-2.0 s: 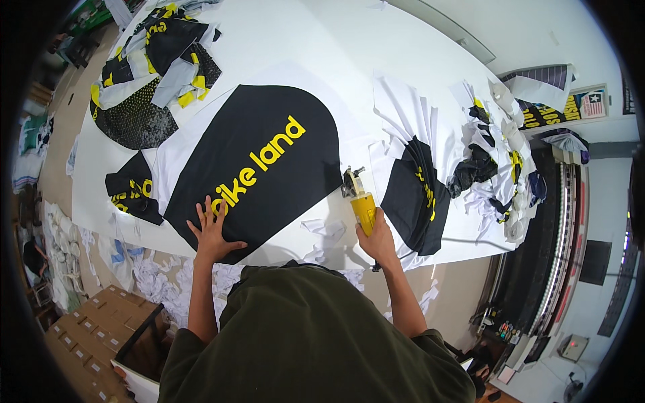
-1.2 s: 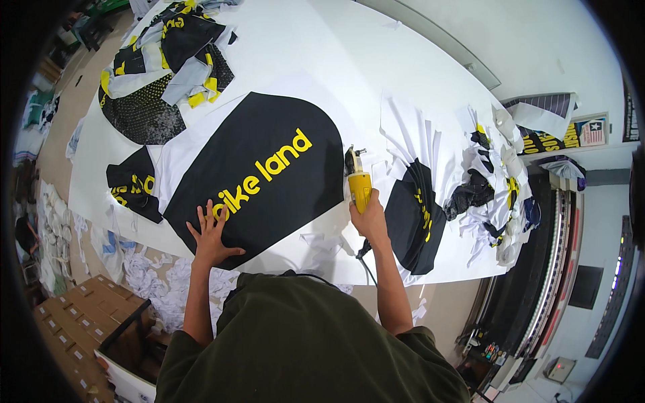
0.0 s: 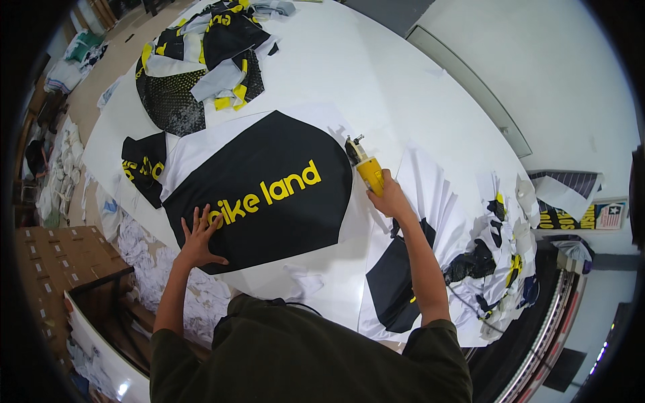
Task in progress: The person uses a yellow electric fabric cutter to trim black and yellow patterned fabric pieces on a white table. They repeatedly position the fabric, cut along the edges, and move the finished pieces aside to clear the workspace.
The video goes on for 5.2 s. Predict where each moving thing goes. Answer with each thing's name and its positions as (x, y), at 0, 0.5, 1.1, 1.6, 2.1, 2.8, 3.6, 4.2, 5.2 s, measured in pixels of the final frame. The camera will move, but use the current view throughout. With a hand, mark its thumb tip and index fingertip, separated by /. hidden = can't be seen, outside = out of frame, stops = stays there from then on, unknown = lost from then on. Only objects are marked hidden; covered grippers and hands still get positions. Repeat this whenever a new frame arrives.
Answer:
yellow electric fabric cutter: (368, 169) (358, 147) (342, 128) (320, 118) (301, 112) (401, 255) (401, 304) (329, 292) (319, 265)
black 'ebike land' fabric panel: (264, 194) (264, 194) (264, 194) (264, 194) (264, 194) (265, 194) (326, 165) (278, 166) (271, 173)
right hand: (369, 192)/(382, 175) (366, 169)/(373, 149) (354, 149)/(355, 126) (334, 138)/(334, 114) (314, 131)/(316, 108) (391, 268)/(401, 260) (388, 313)/(396, 308) (318, 310)/(342, 303) (306, 284)/(329, 278)

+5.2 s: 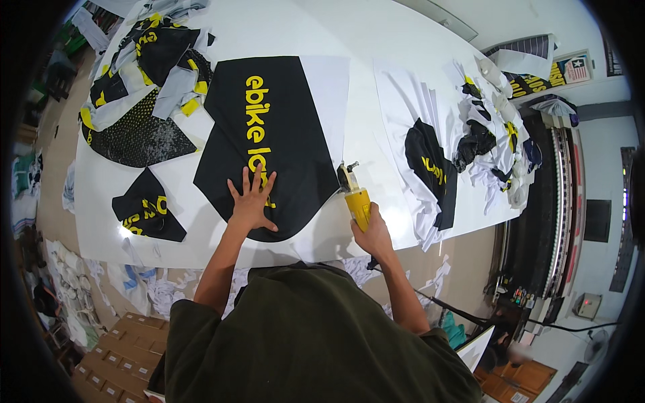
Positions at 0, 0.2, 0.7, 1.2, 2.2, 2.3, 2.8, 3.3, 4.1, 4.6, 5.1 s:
yellow electric fabric cutter: (356, 200) (352, 188) (343, 143) (331, 103) (322, 54) (337, 69) (407, 205) (440, 243) (459, 225) (426, 116) (430, 160)
black 'ebike land' fabric panel: (266, 149) (266, 149) (266, 149) (266, 149) (266, 136) (270, 137) (165, 190) (146, 210) stops
black 'ebike land' fabric panel: (430, 169) (430, 169) (430, 169) (430, 169) (430, 169) (430, 169) (430, 169) (430, 169) (360, 108) (326, 89) (305, 128)
right hand: (355, 223)/(370, 208) (352, 210)/(367, 196) (343, 163)/(358, 152) (331, 122)/(346, 111) (318, 66)/(332, 59) (332, 81)/(344, 76) (402, 216)/(408, 209) (431, 252)/(436, 248) (456, 232)/(458, 228) (424, 126)/(428, 120) (429, 170)/(430, 168)

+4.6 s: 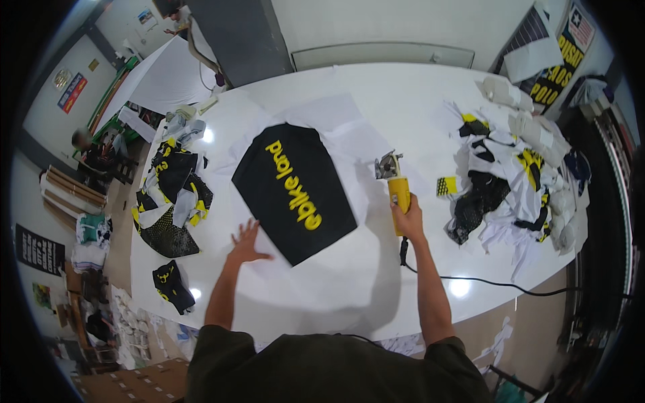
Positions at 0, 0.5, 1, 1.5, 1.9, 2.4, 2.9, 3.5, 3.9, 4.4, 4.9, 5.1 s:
yellow electric fabric cutter: (397, 191) (408, 242) (366, 330) (353, 311) (351, 293) (345, 251) (339, 208) (327, 150) (336, 120) (429, 249) (390, 318) (386, 316)
black 'ebike land' fabric panel: (294, 191) (283, 229) (283, 229) (283, 229) (283, 229) (283, 229) (283, 229) (283, 229) (283, 229) (287, 232) (297, 266) (296, 271)
left hand: (273, 262)/(255, 221) (256, 296)/(240, 253) unknown
right hand: (394, 205)/(405, 193) (404, 255)/(414, 249) (361, 350)/(380, 337) (347, 330)/(365, 319) (346, 313)/(365, 300) (343, 270)/(358, 259) (338, 227)/(352, 217) (326, 165)/(341, 155) (331, 131)/(347, 124) (422, 263)/(436, 252) (392, 336)/(406, 320) (387, 335)/(401, 318)

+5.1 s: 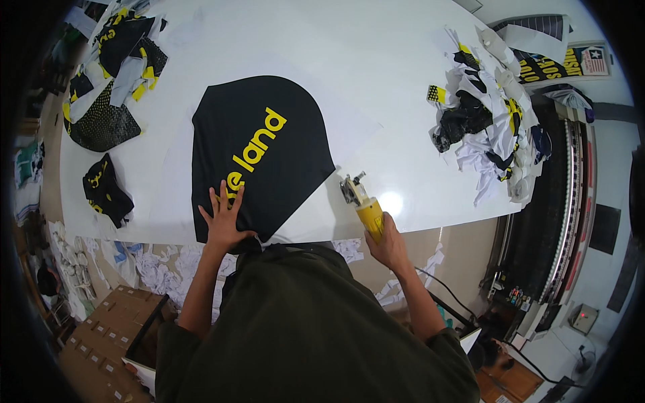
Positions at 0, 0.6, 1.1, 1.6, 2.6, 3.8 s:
yellow electric fabric cutter: (367, 211) (358, 193) (350, 176) (346, 139) (327, 89) (276, 64)
right hand: (368, 233)/(383, 215) (359, 215)/(376, 196) (350, 199)/(368, 180) (347, 164)/(362, 148) (339, 109)/(345, 91) (297, 75)/(287, 55)

